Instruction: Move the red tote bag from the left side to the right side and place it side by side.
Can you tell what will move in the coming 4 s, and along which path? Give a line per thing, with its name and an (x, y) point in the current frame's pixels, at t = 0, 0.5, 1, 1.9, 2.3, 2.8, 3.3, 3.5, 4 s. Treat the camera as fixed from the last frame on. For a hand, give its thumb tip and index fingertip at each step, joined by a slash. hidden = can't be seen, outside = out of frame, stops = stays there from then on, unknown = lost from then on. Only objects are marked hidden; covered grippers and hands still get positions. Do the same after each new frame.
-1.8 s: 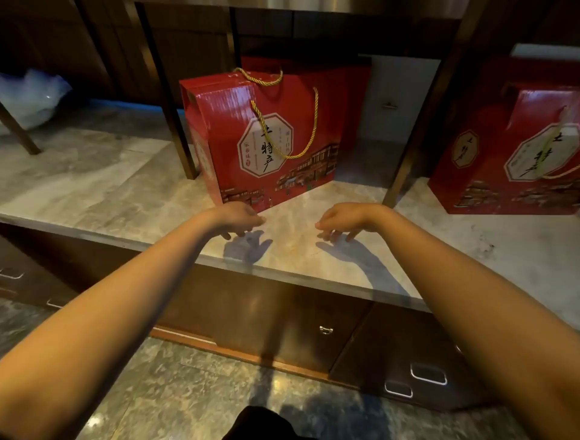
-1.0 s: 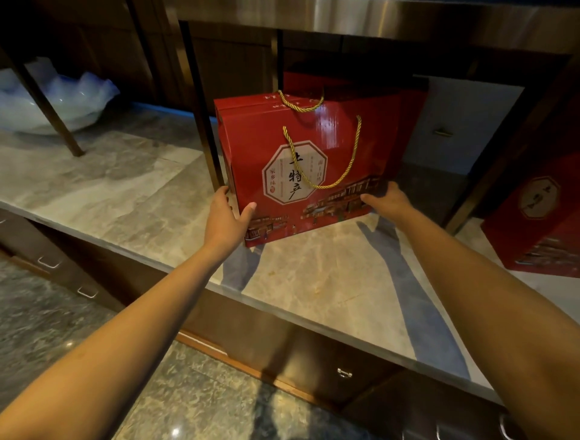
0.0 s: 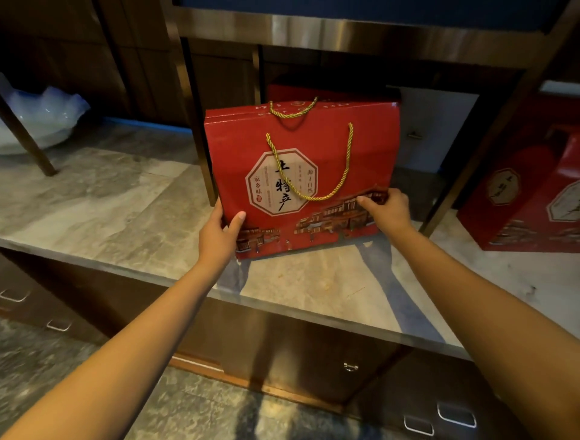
red gift tote with gold rope handles: (304, 179) (351, 192) (439, 211) (565, 234) (538, 235) (511, 238) (501, 242) (507, 251) (507, 251)
red gift tote with gold rope handles: (535, 191) (535, 191) (535, 191) (535, 191) (535, 191) (535, 191) (535, 191) (535, 191) outside
left hand: (242, 210)/(233, 194) (277, 223)/(273, 207) (391, 248)/(375, 223) outside/(566, 239) (571, 260)/(550, 241) (566, 260)/(545, 241) (566, 252)/(554, 228) (546, 183)/(517, 175) outside/(548, 114)
right hand: (358, 194)/(368, 196) (422, 226)/(434, 226) (552, 256)/(552, 254) outside outside outside outside outside outside

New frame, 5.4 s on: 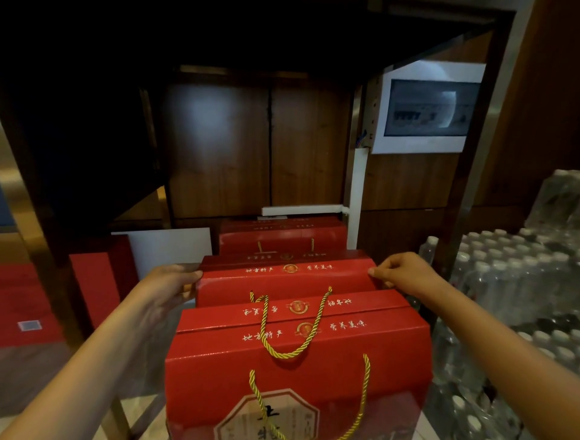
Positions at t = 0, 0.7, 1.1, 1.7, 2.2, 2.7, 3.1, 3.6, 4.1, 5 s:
red gift tote with gold rope handles: (283, 238) (283, 238) (283, 239) (284, 243) (283, 242) (282, 244) (281, 247) (283, 245) (281, 242) (226, 278)
left hand: (202, 276)/(210, 270) (204, 251)/(202, 269) (229, 236)/(226, 247) (221, 238)/(222, 243) (218, 238)/(220, 242) (219, 241)/(220, 250) (218, 244)/(218, 254) (218, 241)/(220, 249) (210, 240)/(205, 241) (162, 416)/(166, 378)
right hand: (366, 269)/(373, 278) (346, 230)/(352, 238) (339, 234)/(340, 240) (341, 233)/(345, 243) (342, 235)/(348, 243) (341, 238)/(350, 247) (343, 241)/(352, 250) (349, 232)/(354, 249) (343, 241)/(349, 248) outside/(186, 434)

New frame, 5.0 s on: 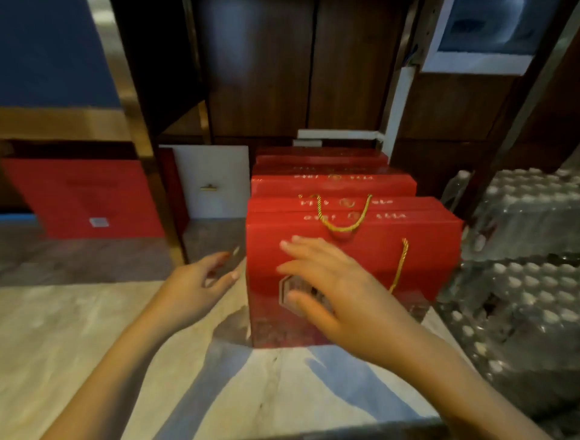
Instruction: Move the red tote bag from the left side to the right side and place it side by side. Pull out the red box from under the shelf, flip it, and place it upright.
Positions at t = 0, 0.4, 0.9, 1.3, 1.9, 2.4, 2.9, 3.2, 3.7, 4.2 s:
red box with black end: (95, 195) (95, 195) (95, 195) (95, 195) (95, 195) (95, 194) (92, 195) (80, 199) (58, 225) (45, 236)
left hand: (241, 271)/(236, 251) (154, 402)/(156, 377) (83, 359)/(84, 336) (72, 338)/(87, 305) (54, 238)/(36, 217) (57, 204)/(49, 201) (50, 200)/(50, 211) (45, 210)/(33, 217) (14, 236)/outside outside
right hand: (284, 294)/(272, 270) (195, 401)/(196, 385) (125, 345)/(143, 328) (115, 315)/(137, 290) (130, 233)/(144, 230) (141, 205)/(171, 208) (146, 200)/(163, 219) (131, 202)/(162, 211) (110, 222)/(159, 234) (113, 236)/(162, 250)

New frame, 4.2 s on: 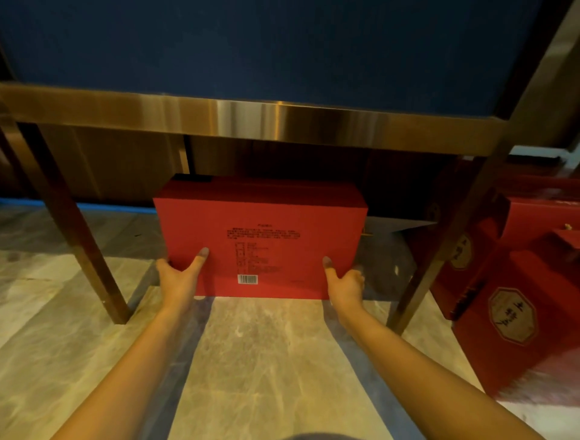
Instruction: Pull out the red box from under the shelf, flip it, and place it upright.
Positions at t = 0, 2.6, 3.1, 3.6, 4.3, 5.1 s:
red box with black end: (261, 243) (254, 241) (257, 251) (259, 294) (277, 347) (251, 325)
left hand: (205, 248)/(176, 252) (206, 245)/(187, 239) (201, 257)/(193, 249) (183, 307)/(171, 293) (129, 312)/(135, 265) outside/(82, 266)
right hand: (324, 249)/(345, 265) (355, 228)/(347, 232) (349, 253)/(347, 248) (370, 292)/(363, 276) (382, 339)/(400, 326) (357, 276)/(338, 289)

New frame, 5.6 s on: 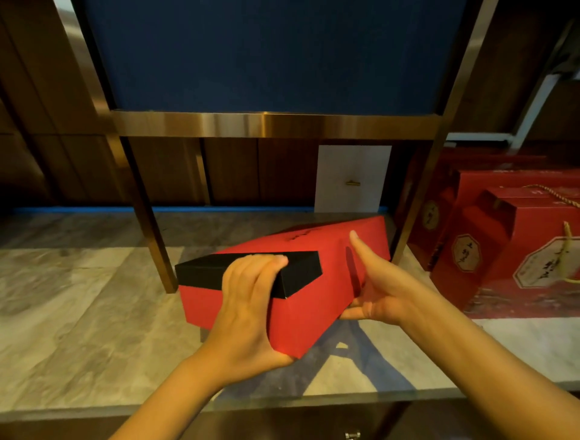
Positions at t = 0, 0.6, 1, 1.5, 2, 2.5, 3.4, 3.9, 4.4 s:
red box with black end: (295, 281) (305, 296) (294, 286) (307, 291) (291, 284) (290, 281) (277, 255) (278, 245) (279, 245)
left hand: (312, 340)/(288, 253) (309, 352)/(320, 297) (243, 284)/(249, 284) (246, 289)/(235, 282) (211, 236)/(206, 194) (199, 224)/(200, 206) (213, 240)/(205, 229) (220, 235)/(208, 223) (220, 235)/(207, 225)
right hand: (345, 234)/(329, 265) (350, 268)/(350, 289) (338, 247)/(344, 258) (297, 244)/(301, 226) (302, 259)/(291, 210) (324, 260)/(324, 208) (352, 244)/(358, 229) (351, 238)/(357, 225) (352, 243)/(359, 229)

